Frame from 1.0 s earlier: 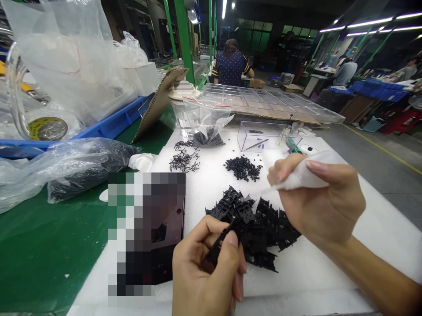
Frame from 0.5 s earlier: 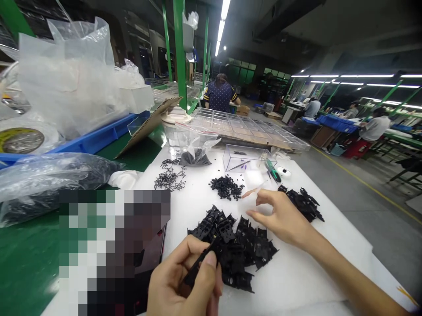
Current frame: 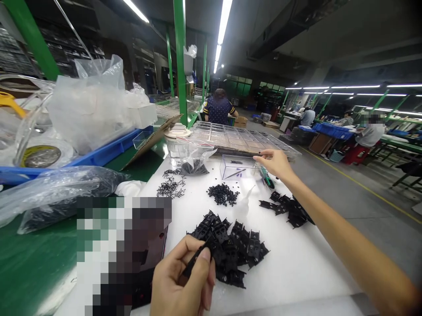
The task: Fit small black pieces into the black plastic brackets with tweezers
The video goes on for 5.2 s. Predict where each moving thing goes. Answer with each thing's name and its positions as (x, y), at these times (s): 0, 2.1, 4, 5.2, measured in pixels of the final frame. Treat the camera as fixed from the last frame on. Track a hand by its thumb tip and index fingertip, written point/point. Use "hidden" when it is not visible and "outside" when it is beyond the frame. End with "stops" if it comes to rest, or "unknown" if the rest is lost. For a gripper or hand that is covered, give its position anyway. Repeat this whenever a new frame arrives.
black plastic bracket: (196, 257) (200, 256) (201, 244) (276, 286)
left hand: (210, 242)/(209, 263) (211, 245)/(207, 259) (203, 243)/(204, 232) unknown
right hand: (256, 153)/(259, 154) (278, 131)/(279, 132) (268, 141)/(270, 141) (278, 271)/(262, 249)

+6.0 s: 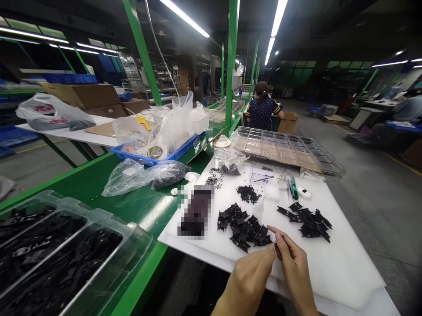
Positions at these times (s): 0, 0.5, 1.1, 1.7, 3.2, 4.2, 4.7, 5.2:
black plastic bracket: (277, 250) (275, 250) (277, 252) (280, 253) (270, 247) (268, 228) stops
left hand: (271, 264)/(281, 251) (195, 229)/(195, 209) (173, 224)/(172, 220) (168, 203)/(167, 200) (167, 206)/(164, 202) unknown
right hand: (276, 232)/(267, 227) (276, 234)/(269, 231) (275, 233)/(272, 235) (275, 236)/(276, 241) (271, 235)/(271, 238) (277, 221)/(267, 220) (279, 224)/(268, 219) (277, 225)/(268, 221)

